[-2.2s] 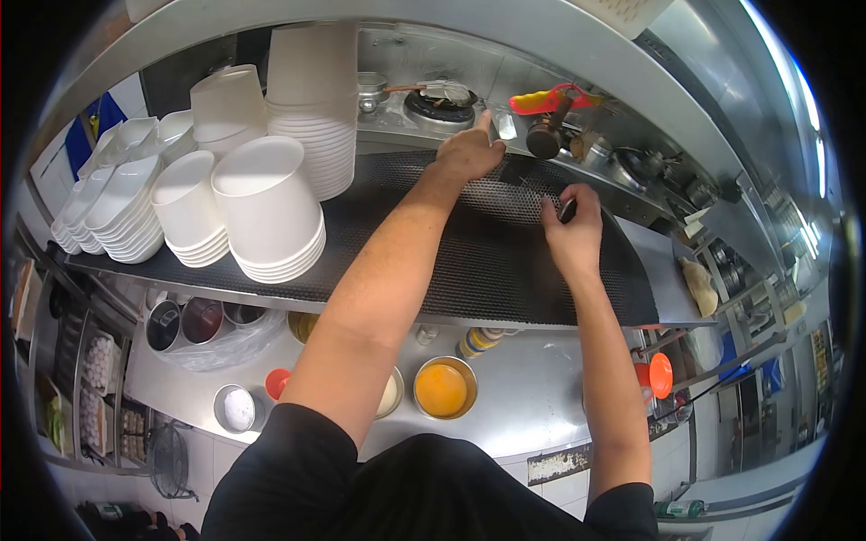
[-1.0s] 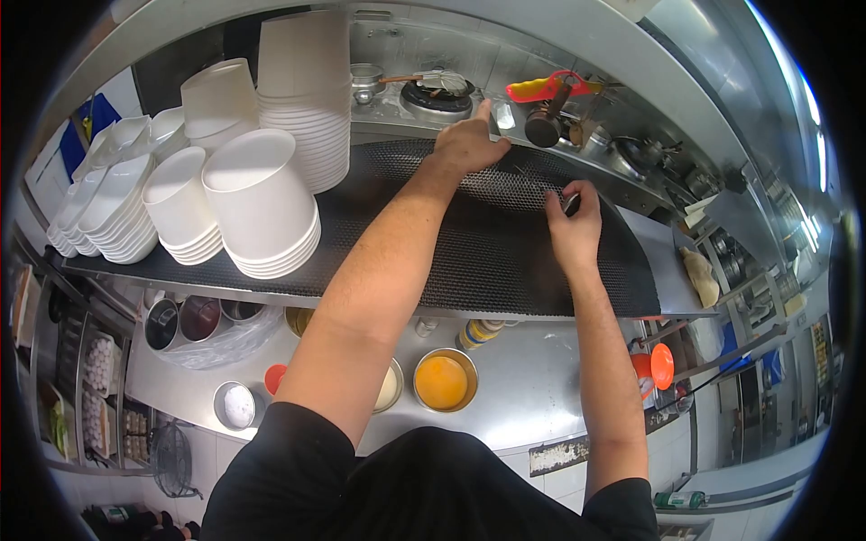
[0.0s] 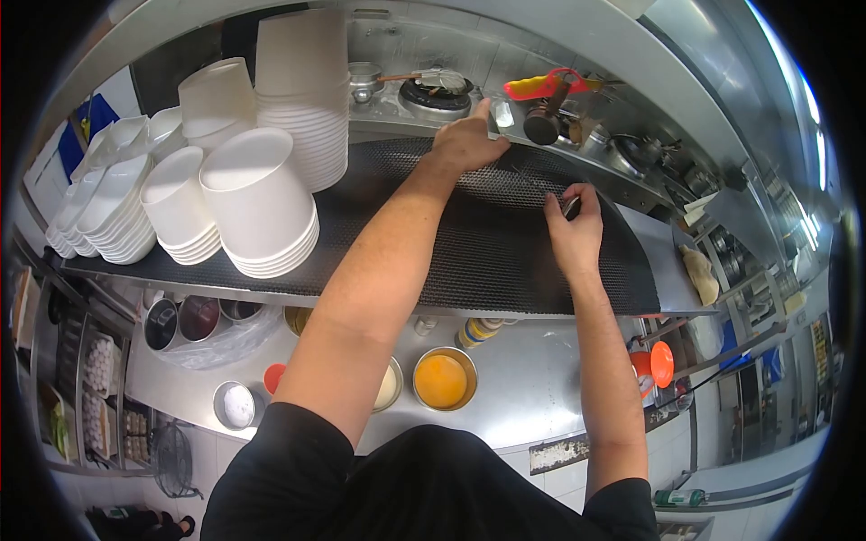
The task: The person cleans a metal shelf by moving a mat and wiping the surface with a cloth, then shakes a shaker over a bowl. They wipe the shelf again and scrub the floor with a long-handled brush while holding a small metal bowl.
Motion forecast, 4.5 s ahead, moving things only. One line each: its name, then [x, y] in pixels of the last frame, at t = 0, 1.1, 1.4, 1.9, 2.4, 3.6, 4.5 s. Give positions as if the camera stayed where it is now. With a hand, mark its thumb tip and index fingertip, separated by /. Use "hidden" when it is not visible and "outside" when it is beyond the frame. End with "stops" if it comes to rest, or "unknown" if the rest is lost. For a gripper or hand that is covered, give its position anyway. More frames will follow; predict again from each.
metal receipt spike with round base: [567, 204] [562, 200] [561, 197] [551, 191] [557, 186] [555, 190] [588, 204]
right hand: [550, 198]/[567, 199] [547, 191]/[563, 191] [546, 190]/[563, 188] [538, 186]/[554, 180] [544, 180]/[561, 172] [542, 186]/[556, 178] [572, 195]/[589, 190]

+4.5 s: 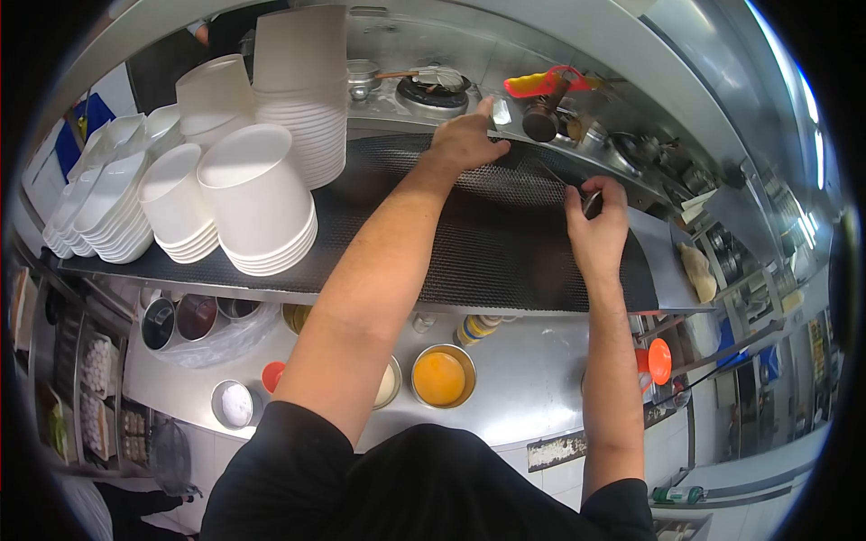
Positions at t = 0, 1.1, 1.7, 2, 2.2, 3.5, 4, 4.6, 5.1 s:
black rubber mesh mat: [476, 226] [481, 232] [481, 232] [481, 232] [481, 232] [457, 227] stops
metal receipt spike with round base: [587, 202] [612, 266] [614, 262] [611, 243] [596, 219] [540, 161] [540, 163] [540, 164] [524, 165]
left hand: [506, 147]/[485, 96] [497, 107]/[490, 77] [433, 251]/[448, 200] [442, 256]/[452, 201] [440, 256]/[447, 199] [461, 152]/[476, 121] stops
right hand: [572, 192]/[588, 188] [608, 253]/[611, 258] [613, 251]/[612, 255] [613, 228]/[608, 224] [603, 201]/[595, 196] [530, 153]/[540, 147] [531, 156]/[541, 152] [530, 156]/[540, 151] [515, 161]/[525, 153]

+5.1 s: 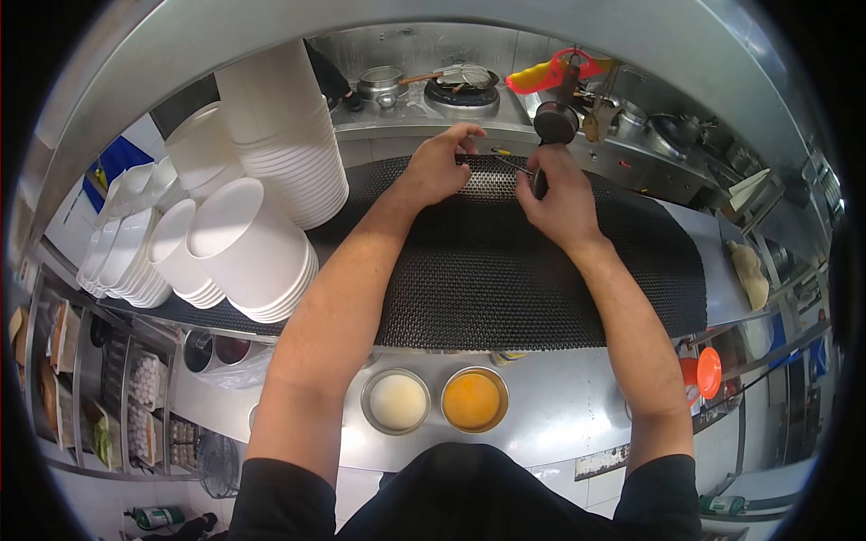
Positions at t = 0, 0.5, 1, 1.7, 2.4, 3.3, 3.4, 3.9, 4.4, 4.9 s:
metal receipt spike with round base: [534, 180] [560, 172] [545, 182] [527, 191] [535, 193] [523, 198] stops
right hand: [523, 176]/[534, 164] [547, 162]/[554, 153] [534, 174]/[542, 167] [517, 184]/[526, 174] [530, 187]/[534, 176] [514, 192]/[521, 181] [513, 193]/[519, 181] [511, 198]/[516, 188] stops

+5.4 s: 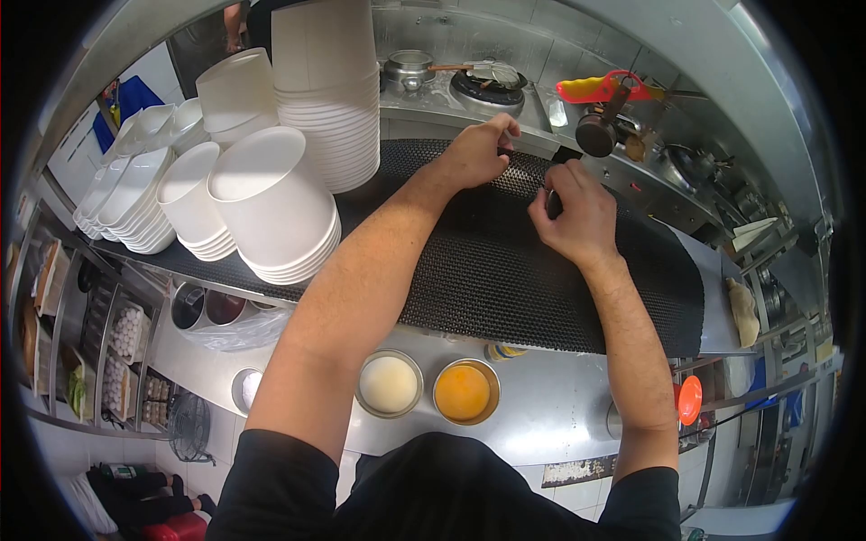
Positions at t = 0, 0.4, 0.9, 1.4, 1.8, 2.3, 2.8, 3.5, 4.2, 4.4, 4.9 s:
black rubber mesh mat: [480, 246] [482, 247] [484, 245] [483, 244] [482, 244] [481, 244] [482, 245] [499, 235] [499, 235] [505, 227] [592, 151]
metal receipt spike with round base: [551, 200] [545, 202] [581, 196] [573, 199] [571, 201] [548, 204] [596, 193] [600, 195] [620, 444] [578, 430] [584, 428]
left hand: [505, 160]/[513, 133] [504, 157]/[512, 132] [507, 161]/[514, 133] [507, 161]/[514, 136] [507, 162]/[513, 138] [509, 162]/[514, 138] [507, 162]/[513, 138] [514, 167]/[503, 135] [644, 391]/[688, 324] [666, 366]/[710, 320] [732, 279]/[726, 252]
right hand: [542, 193]/[552, 186] [539, 191]/[546, 183] [572, 188]/[580, 179] [565, 194]/[573, 185] [562, 195]/[570, 186] [542, 201]/[552, 192] [589, 183]/[598, 181] [591, 183]/[600, 181] [634, 441]/[631, 440] [583, 432]/[586, 433] [594, 428]/[604, 424]

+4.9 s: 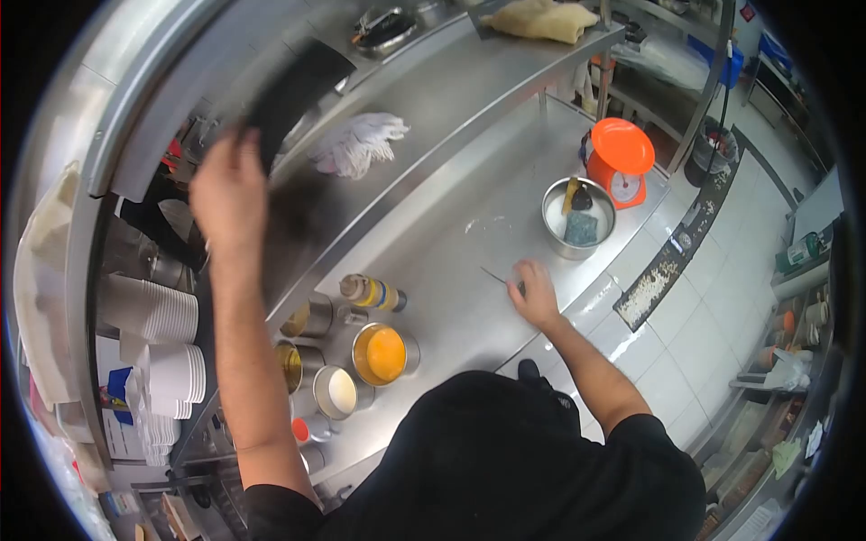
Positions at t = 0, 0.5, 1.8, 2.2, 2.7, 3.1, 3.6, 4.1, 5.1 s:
black rubber mesh mat: [277, 128] [236, 167] [266, 232] [207, 271] [195, 306] [187, 314] [182, 311] [192, 307] [268, 219]
metal receipt spike with round base: [516, 287] [506, 302] stops
white wiping cloth: [360, 143] [360, 143] [360, 143] [360, 143] [335, 148] [274, 189] [228, 305] [464, 93] [542, 44]
left hand: [250, 133]/[237, 129] [178, 177]/[166, 181] [168, 274]/[182, 250] [163, 318]/[154, 292] [133, 364]/[103, 339] [121, 369]/[91, 345] [119, 368]/[91, 349] [127, 371]/[110, 353] [294, 216]/[263, 202]
right hand: [514, 282]/[519, 269] [409, 197]/[401, 182] [230, 234]/[250, 225] [177, 311]/[178, 278] [322, 163]/[315, 134] [260, 198]/[265, 177] [232, 313]/[218, 310] [413, 82]/[421, 79] [534, 52]/[542, 37]

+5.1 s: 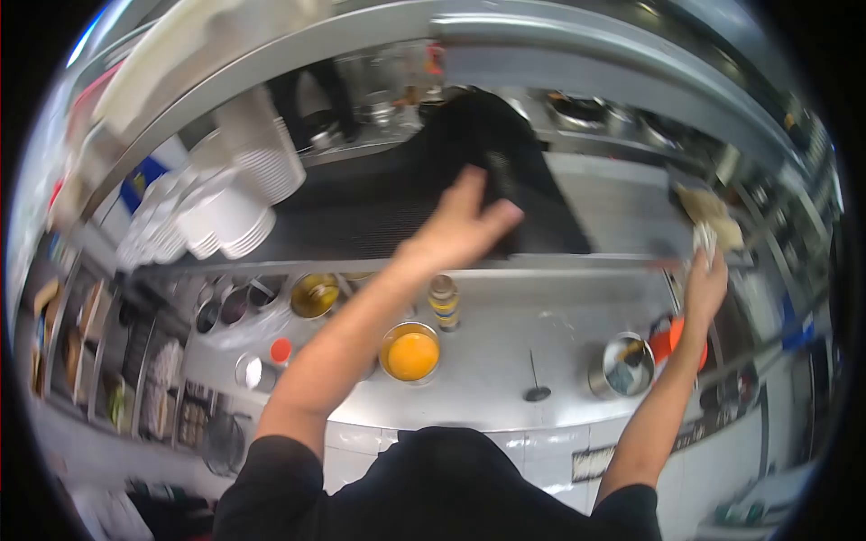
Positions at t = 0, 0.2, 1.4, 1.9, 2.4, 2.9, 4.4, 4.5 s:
black rubber mesh mat: [433, 183] [400, 209] [400, 209] [400, 209] [400, 209] [400, 209] hidden hidden
white wiping cloth: [705, 243] [686, 224] [572, 175] [303, 190] [672, 201] [698, 270] [565, 503] [556, 496]
left hand: [514, 219]/[479, 179] [525, 288]/[529, 235] [335, 266]/[299, 228] [332, 265]/[296, 239] [337, 265]/[299, 237] [338, 265]/[302, 236] [498, 444]/[514, 395] [498, 444]/[516, 395]
right hand: [702, 249]/[711, 242] [684, 231]/[697, 217] [577, 174]/[584, 167] [312, 208]/[307, 191] [659, 166]/[667, 161] [723, 247]/[720, 224] [585, 501]/[579, 501] [575, 492]/[570, 493]

